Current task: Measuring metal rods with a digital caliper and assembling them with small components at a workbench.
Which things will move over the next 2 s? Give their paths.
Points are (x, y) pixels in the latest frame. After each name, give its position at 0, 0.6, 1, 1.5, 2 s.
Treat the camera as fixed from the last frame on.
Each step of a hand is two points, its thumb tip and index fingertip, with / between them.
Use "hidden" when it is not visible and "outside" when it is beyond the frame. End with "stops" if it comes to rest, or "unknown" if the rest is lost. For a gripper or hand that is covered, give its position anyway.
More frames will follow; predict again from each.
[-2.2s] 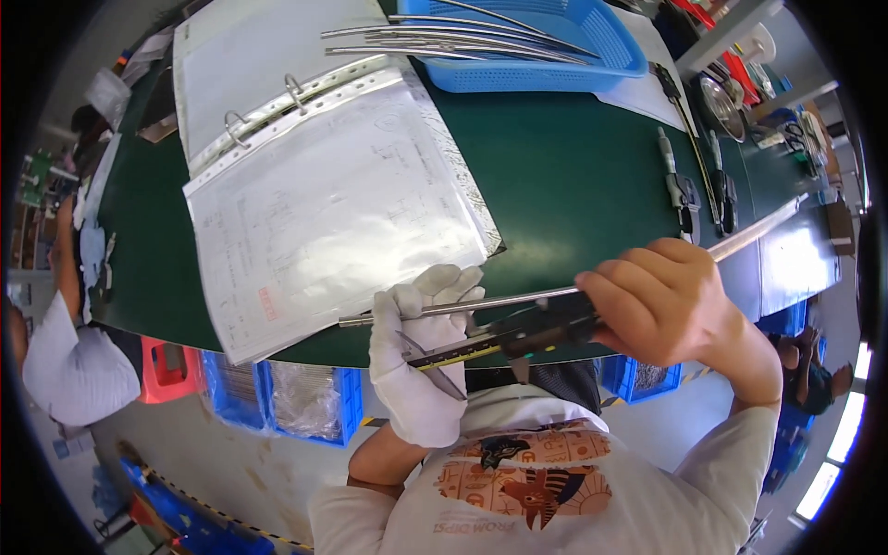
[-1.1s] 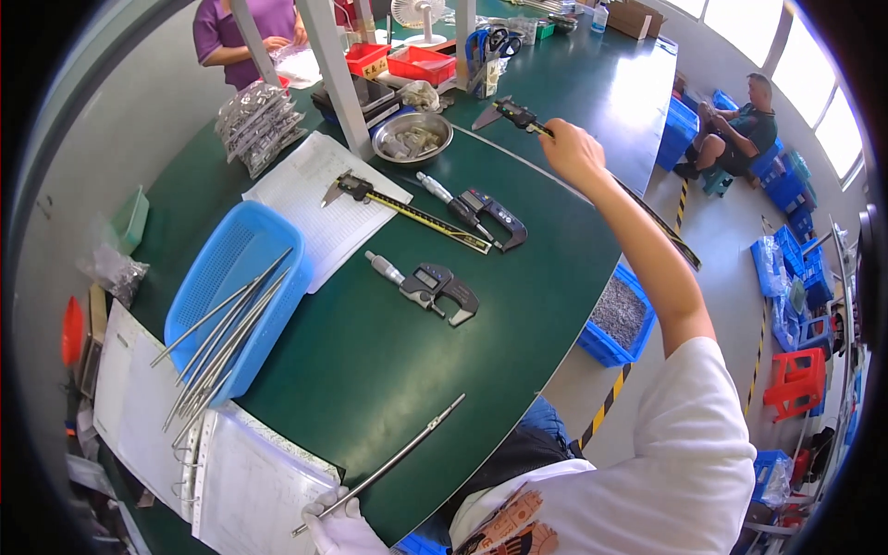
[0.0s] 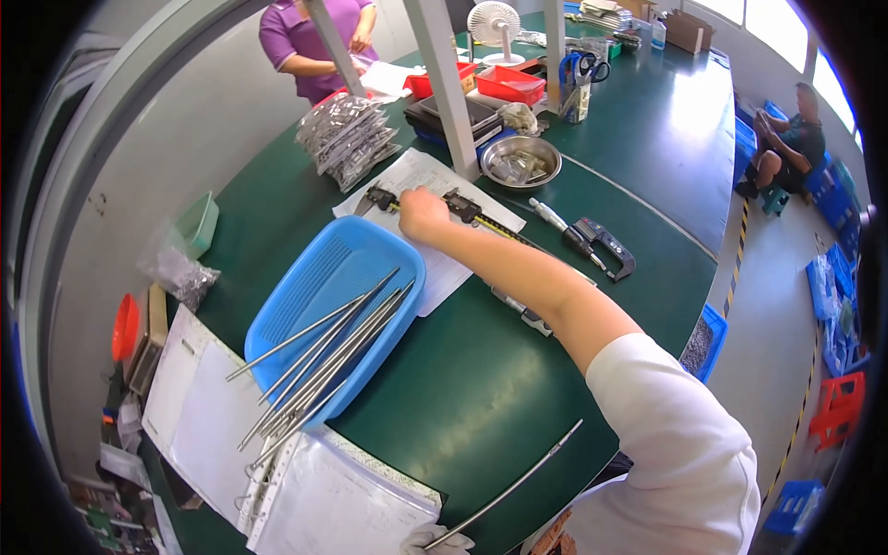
digital caliper: (455, 233) (449, 249) (469, 247) stops
steel bowl of small vials: (520, 162) (520, 162) (520, 163) (517, 137) (459, 361)
thin metal rod: (509, 490) (503, 490) (488, 492) (505, 467) (527, 480)
left hand: outside/(428, 532) (397, 554)/(417, 531) (386, 542)/(408, 546) (420, 505)/(455, 498) (471, 459)/(513, 481)
right hand: (410, 215)/(411, 209) (400, 228)/(400, 223) (543, 191)/(537, 180) (553, 161)/(549, 147) (521, 363)/(503, 357)

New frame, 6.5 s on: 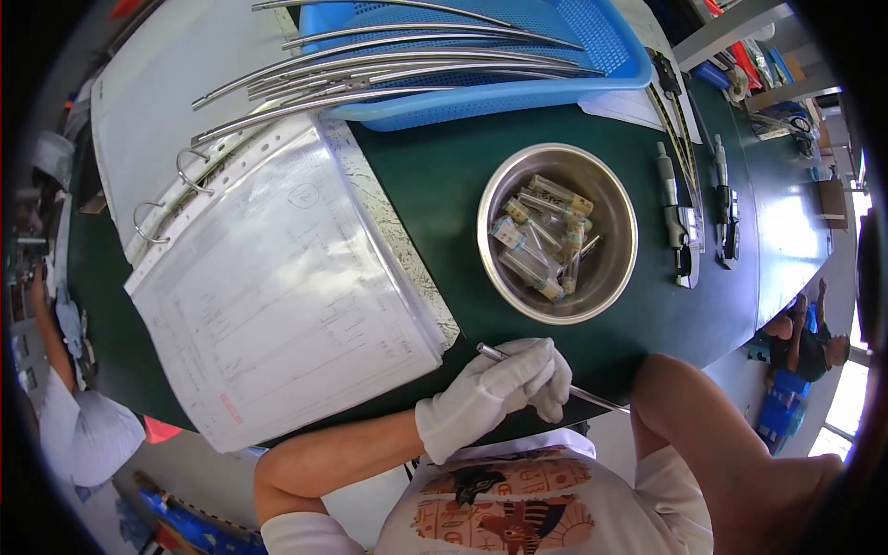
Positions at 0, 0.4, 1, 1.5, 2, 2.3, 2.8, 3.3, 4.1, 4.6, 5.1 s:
thin metal rod: hidden (572, 392) (573, 389) (573, 389) (591, 361) (572, 331) (560, 362) (542, 346) (558, 356) (558, 374) (559, 368)
small clear plastic vial: (549, 208) (549, 208) (549, 208) (549, 208) (554, 193) (578, 316) (553, 308) (544, 302) (581, 281) (536, 312) (598, 182)
small metal gauge pin: hidden hidden hidden hidden hidden hidden hidden hidden (552, 323) (544, 350) (547, 336)

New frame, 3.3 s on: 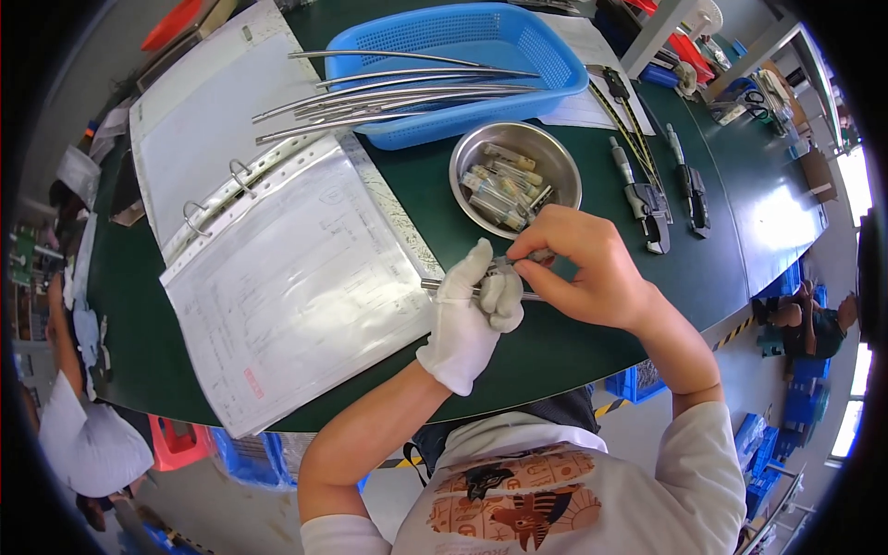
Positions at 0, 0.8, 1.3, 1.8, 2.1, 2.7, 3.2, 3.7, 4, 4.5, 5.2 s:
thin metal rod: (527, 296) (542, 301) (545, 314) (545, 309) (521, 305) (552, 324) (548, 300) (576, 321) (579, 323) (575, 317) (560, 302)
small clear plastic vial: (523, 258) (549, 235) (519, 271) (554, 168) stops
small metal gauge pin: hidden (532, 272) (528, 294) (529, 281) (557, 245) (652, 326) (650, 323) (622, 319) (506, 312) hidden hidden
left hand: (477, 239)/(473, 302) (480, 237)/(488, 304) (470, 234)/(480, 311) (452, 232)/(477, 309) (436, 234)/(455, 304) (435, 255)/(440, 328) (498, 287)/(505, 288) (548, 319)/(561, 314) (540, 332)/(549, 299) (529, 329)/(536, 299) (519, 277)/(542, 289)
right hand: (533, 263)/(526, 251) (563, 243)/(542, 214) (548, 278)/(512, 253) (572, 263)/(545, 243) (574, 268)/(568, 258) (655, 328)/(658, 321) (656, 323)/(656, 319) (634, 323)/(637, 311) (525, 317)/(525, 307) (511, 314)/(508, 300) (360, 135)/(360, 121)

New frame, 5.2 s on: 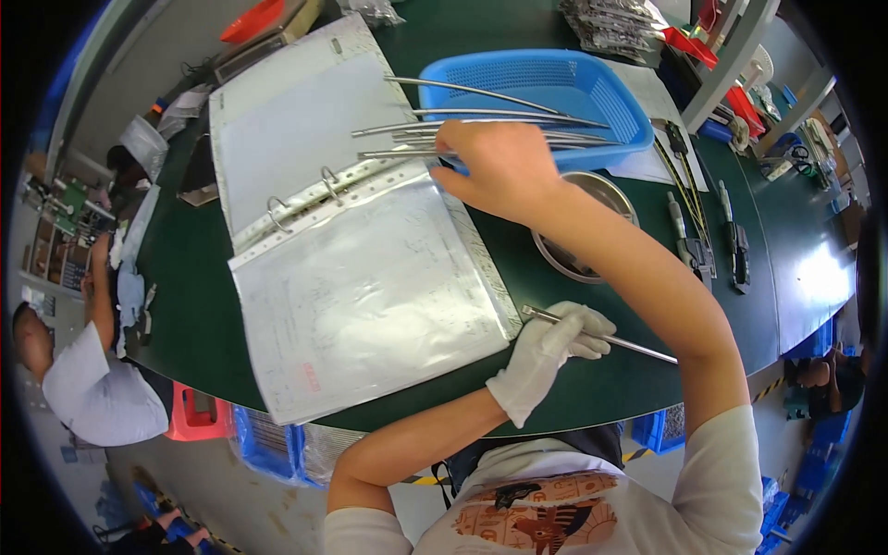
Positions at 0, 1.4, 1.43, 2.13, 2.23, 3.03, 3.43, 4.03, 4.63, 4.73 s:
thin metal rod: (610, 340) (596, 346) (599, 346) (594, 344) (584, 342) (593, 336) (600, 341) stops
thin metal rod: (472, 154) (615, 329) (615, 329) (603, 331) (602, 329) (607, 333) stops
thin metal rod: hidden hidden hidden hidden hidden (497, 139) (497, 139) (505, 133) (661, 131) (693, 240)
left hand: (578, 313)/(596, 326) (581, 317)/(589, 299) (580, 317)/(588, 302) (573, 317)/(577, 311) (572, 317)/(576, 309) (570, 309)/(574, 305) (564, 300)/(584, 312) (564, 293)/(582, 312) (565, 291)/(588, 292) (563, 293)/(583, 279)
right hand: (452, 165)/(452, 152) (623, 312)/(629, 300) (616, 308)/(620, 297) (569, 297)/(561, 286) (567, 303)/(559, 294) (552, 324)/(542, 314) (513, 143)/(517, 137) (512, 138)/(518, 126) (754, 124)/(743, 121) (770, 224)/(757, 213)

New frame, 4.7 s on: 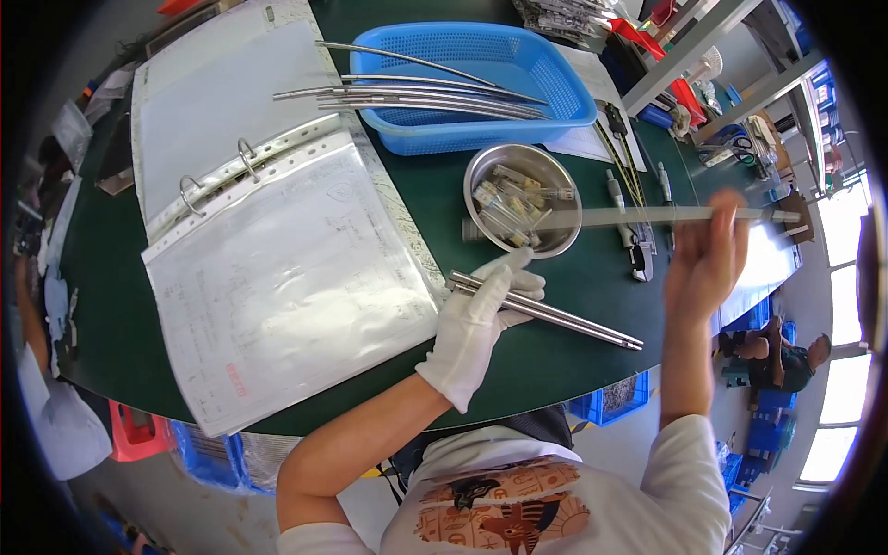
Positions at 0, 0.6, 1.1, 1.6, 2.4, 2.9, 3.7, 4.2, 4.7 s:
thin metal rod: (548, 318) (536, 322) (528, 317) (529, 318) (534, 319) (541, 320) (552, 322) (553, 322) (541, 322)
small metal gauge pin: hidden hidden (508, 267) (483, 271) (457, 272) hidden hidden hidden hidden
thin metal rod: (554, 309) (538, 314) (529, 310) (526, 310) hidden hidden (556, 315) (557, 315) (544, 315)
thin metal rod: (645, 215) (562, 298) (542, 302) (531, 303) hidden hidden (556, 308) (558, 309) (547, 306)
thin metal rod: (450, 83) (450, 83) (450, 83) (450, 83) (450, 83) (450, 83) (450, 86) (495, 30) (568, 292)
left hand: (504, 271)/(523, 256) (498, 278)/(517, 268) (503, 281)/(509, 271) (506, 280)/(506, 270) (500, 283)/(495, 265) (502, 277)/(499, 259) (506, 265)/(531, 269) (502, 265)/(524, 267) (510, 273)/(522, 253)
right hand: (726, 203)/(712, 192) (638, 311)/(620, 338) (524, 274)/(512, 259) (504, 272)/(492, 259) (483, 282)/(475, 270) (476, 276)/(468, 271) (443, 71)/(445, 77) (501, 47)/(499, 43) (573, 304)/(577, 296)

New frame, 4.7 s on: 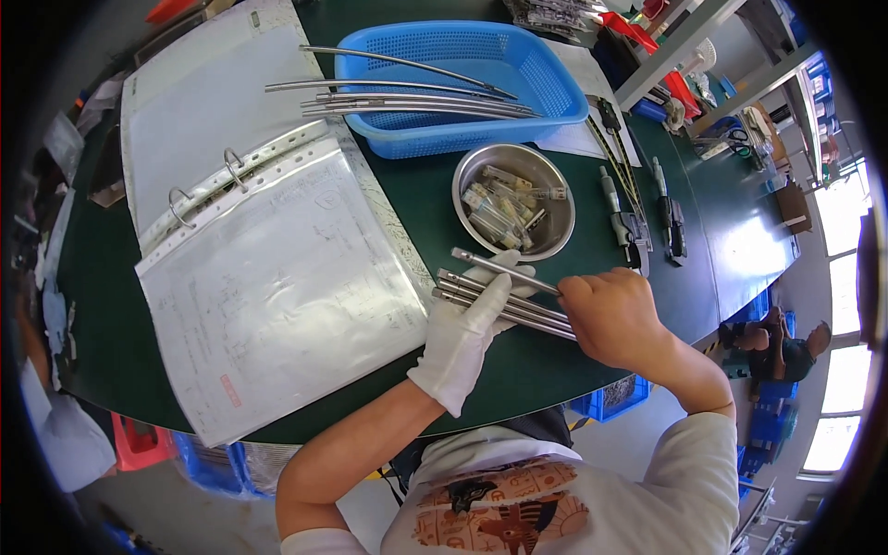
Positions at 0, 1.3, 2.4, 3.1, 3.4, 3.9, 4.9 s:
small metal gauge pin: hidden (482, 260) hidden hidden hidden hidden (462, 254)
thin metal rod: (562, 293) (538, 308) (549, 307) (547, 309) (540, 306) (540, 308) (533, 307)
thin metal rod: (413, 65) (413, 65) (413, 65) (496, 70) (562, 273) (542, 297) (532, 299)
left hand: (501, 276)/(514, 255) (500, 277)/(496, 262) (505, 273)/(516, 268) (487, 270)/(505, 263) (487, 272)/(502, 259) (493, 271)/(507, 258) (492, 271)/(487, 253)
right hand: (567, 305)/(571, 297) (490, 262)/(485, 252) (466, 88)/(460, 78) (527, 88)/(541, 88) (613, 302)/(625, 299) (599, 317)/(609, 310) (478, 254)/(466, 239)

